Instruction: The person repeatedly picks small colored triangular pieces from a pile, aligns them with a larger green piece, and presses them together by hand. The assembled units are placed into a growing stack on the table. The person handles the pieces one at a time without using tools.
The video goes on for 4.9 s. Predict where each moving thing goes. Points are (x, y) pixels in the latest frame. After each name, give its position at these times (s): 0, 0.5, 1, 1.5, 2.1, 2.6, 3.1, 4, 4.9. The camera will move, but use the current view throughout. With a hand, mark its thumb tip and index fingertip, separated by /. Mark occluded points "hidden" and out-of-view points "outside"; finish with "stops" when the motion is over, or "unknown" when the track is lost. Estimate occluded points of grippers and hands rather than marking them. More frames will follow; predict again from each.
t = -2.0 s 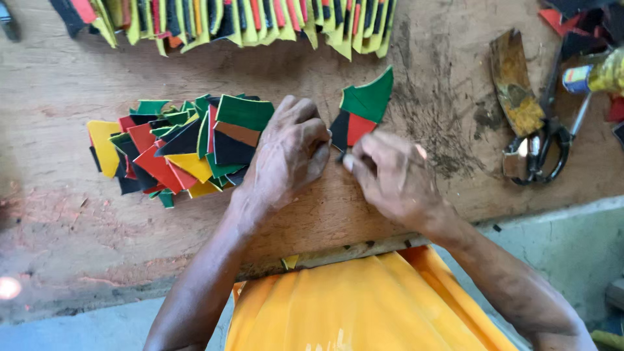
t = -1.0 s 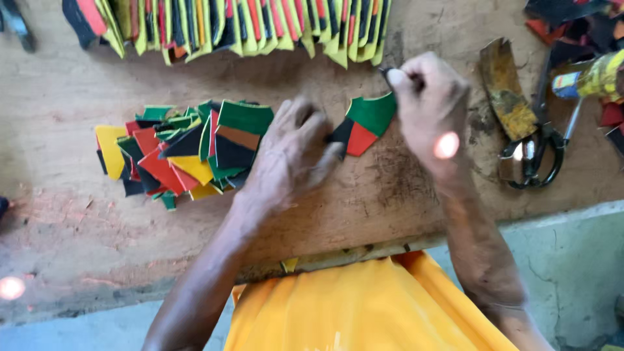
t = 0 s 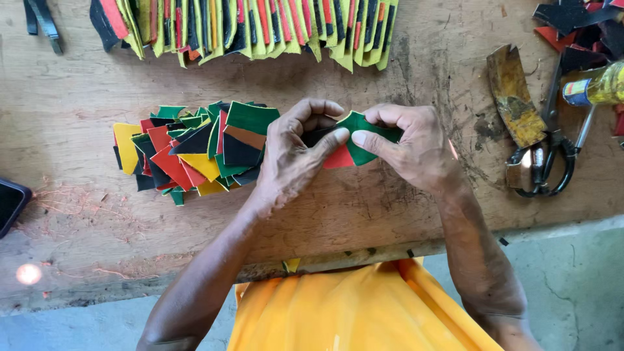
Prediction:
green, red and black patchwork piece: (351, 139) (350, 144) (267, 129) (249, 128) (235, 135) stops
red and black rectangular piece: hidden hidden hidden hidden hidden hidden (424, 15) (349, 80) (330, 90)
tapered green piece with yellow back: hidden hidden hidden hidden (384, 24) (396, 20) outside (364, 121) (363, 94)
left hand: (347, 134)/(340, 114) (347, 134)/(331, 108) (375, 170)/(372, 159) (360, 171)/(362, 159) (370, 106)/(381, 69) (390, 57)/outside (369, 52)/(394, 13) (332, 72)/(333, 58) (336, 81)/(335, 51)
right hand: (357, 138)/(358, 133) (370, 148)/(362, 128) (296, 123)/(278, 73) (261, 136)/(246, 98) (393, 26)/(403, 13) (392, 33)/(397, 12) (451, 5)/(449, 2) (363, 101)/(363, 98) (375, 85)/(373, 58)

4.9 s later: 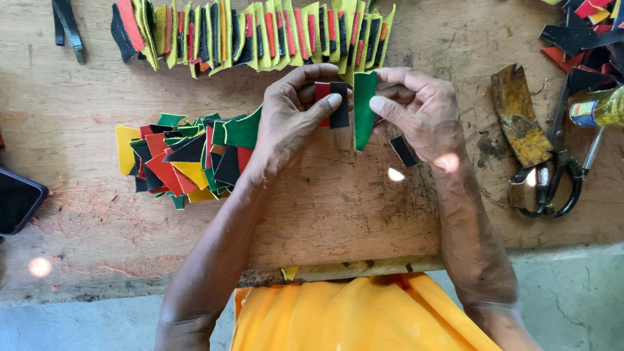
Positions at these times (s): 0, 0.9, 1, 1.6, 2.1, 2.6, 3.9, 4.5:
tapered green piece with yellow back: (364, 109) (358, 103) (358, 104) (355, 103) (356, 104) (359, 111) (358, 119) (358, 121)
right hand: (375, 100)/(373, 75) (370, 111)/(373, 69) (370, 111)/(372, 68) (368, 109)/(367, 71) (377, 95)/(367, 71) (368, 99)/(368, 76) (363, 103)/(365, 92) (362, 104)/(365, 92)

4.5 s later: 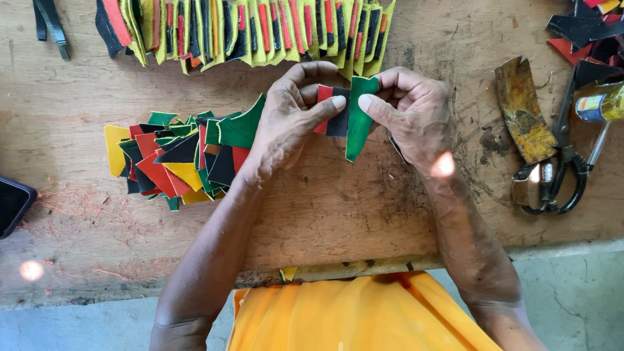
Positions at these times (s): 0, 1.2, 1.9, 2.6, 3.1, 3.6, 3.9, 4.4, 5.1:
red and black rectangular piece: (332, 110) (334, 105) (333, 106) (334, 94) (333, 91) (334, 98) (341, 92) (334, 95) (340, 111)
tapered green piece with yellow back: (361, 117) (363, 108) (362, 109) (365, 97) (363, 93) (363, 95) (370, 90) (364, 93) (368, 118)
left hand: (343, 99)/(334, 67) (345, 102)/(343, 75) (346, 101)/(342, 74) (345, 107)/(339, 68) (346, 109)/(338, 68) (352, 112)/(336, 61) (346, 104)/(340, 75) (352, 111)/(338, 70) (347, 106)/(352, 101)
right hand: (365, 100)/(367, 87) (366, 105)/(363, 97) (362, 107)/(371, 100) (363, 106)/(365, 102) (364, 105)/(366, 98) (359, 105)/(367, 102) (376, 99)/(372, 94) (360, 103)/(373, 104) (371, 97)/(370, 104)

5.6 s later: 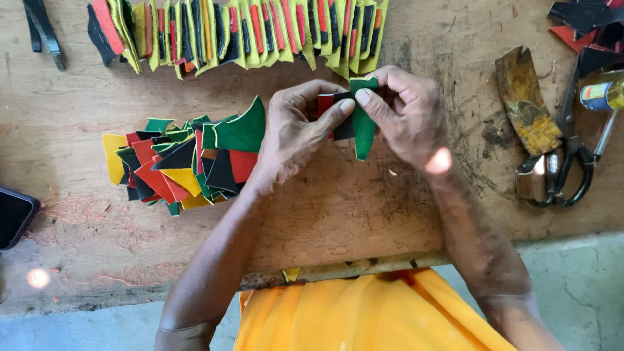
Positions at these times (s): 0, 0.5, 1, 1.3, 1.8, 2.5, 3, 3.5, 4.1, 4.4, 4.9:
red and black rectangular piece: (335, 115) (355, 133) (353, 135) (355, 130) (349, 125) (355, 131) (269, 121) (245, 140) (232, 147) stops
tapered green piece with yellow back: (364, 117) (374, 120) (372, 122) (376, 127) (375, 128) (384, 125) (305, 103) (266, 118) (256, 134) stops
left hand: (348, 108)/(349, 95) (353, 108)/(341, 93) (354, 126)/(355, 106) (364, 124)/(355, 106) (366, 115)/(353, 91) (354, 113)/(359, 83) (376, 122)/(382, 127) (385, 153)/(391, 139) (358, 81)/(359, 40) (379, 39)/outside (392, 38)/outside
right hand: (363, 94)/(366, 98) (394, 132)/(402, 113) (389, 157)/(383, 135) (379, 133)/(392, 105) (379, 127)/(382, 110) (391, 113)/(398, 96) (297, 92)/(305, 76) (275, 147)/(261, 134) (384, 26)/(394, 20) (387, 41)/(399, 20) (395, 35)/(397, 18)

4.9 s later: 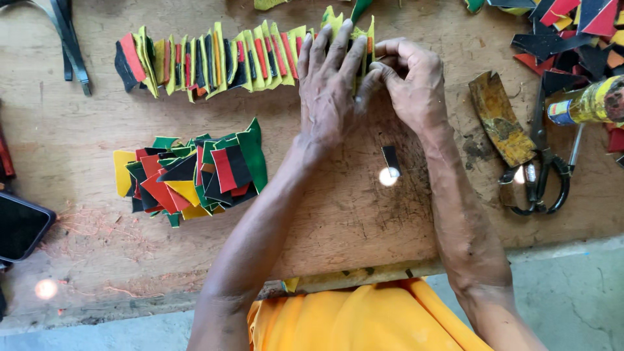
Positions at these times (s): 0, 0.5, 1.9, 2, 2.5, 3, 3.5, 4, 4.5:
orange and black piece: (371, 53) (364, 51) (365, 52) (368, 51) (374, 55) (418, 48) (342, 114) (326, 106) (327, 107)
notched green piece with yellow back: (372, 41) (365, 42) (372, 71) (374, 70) (379, 73) (418, 36) (346, 127) (383, 88) (362, 103)
left hand: (370, 68)/(359, 33) (356, 73)/(353, 29) (358, 73)/(357, 34) (360, 70)/(357, 32) (363, 81)/(362, 42) (372, 85)/(367, 45) (332, 109)/(334, 95) (329, 106)/(318, 88) (331, 111)/(329, 87)
right hand: (373, 65)/(373, 51) (368, 66)/(366, 51) (369, 70)/(361, 48) (371, 69)/(364, 47) (377, 78)/(376, 57) (456, 49)/(457, 46) (356, 122)/(345, 109) (394, 84)/(392, 73) (372, 104)/(369, 79)

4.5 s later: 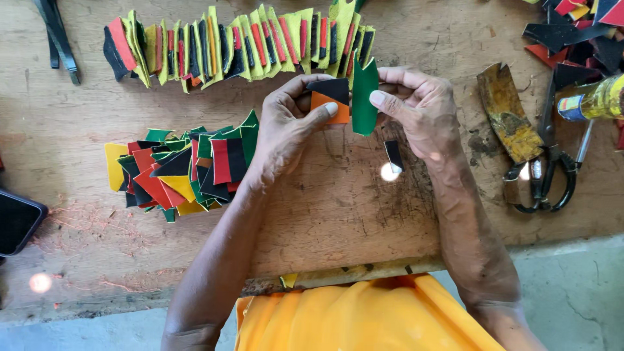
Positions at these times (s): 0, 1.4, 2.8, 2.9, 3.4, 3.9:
orange and black piece: (330, 101) (331, 105) (323, 115) (323, 116) (325, 117) (326, 124)
notched green piece with yellow back: (365, 98) (362, 102) (356, 114) (355, 116) (356, 118) (356, 123)
left hand: (333, 105)/(332, 80) (336, 110)/(332, 83) (337, 112)/(338, 96) stops
right hand: (375, 98)/(373, 73) (372, 103)/(371, 77) (362, 112)/(362, 92) (360, 111)/(361, 93) (358, 110)/(361, 96) (357, 113)/(360, 101)

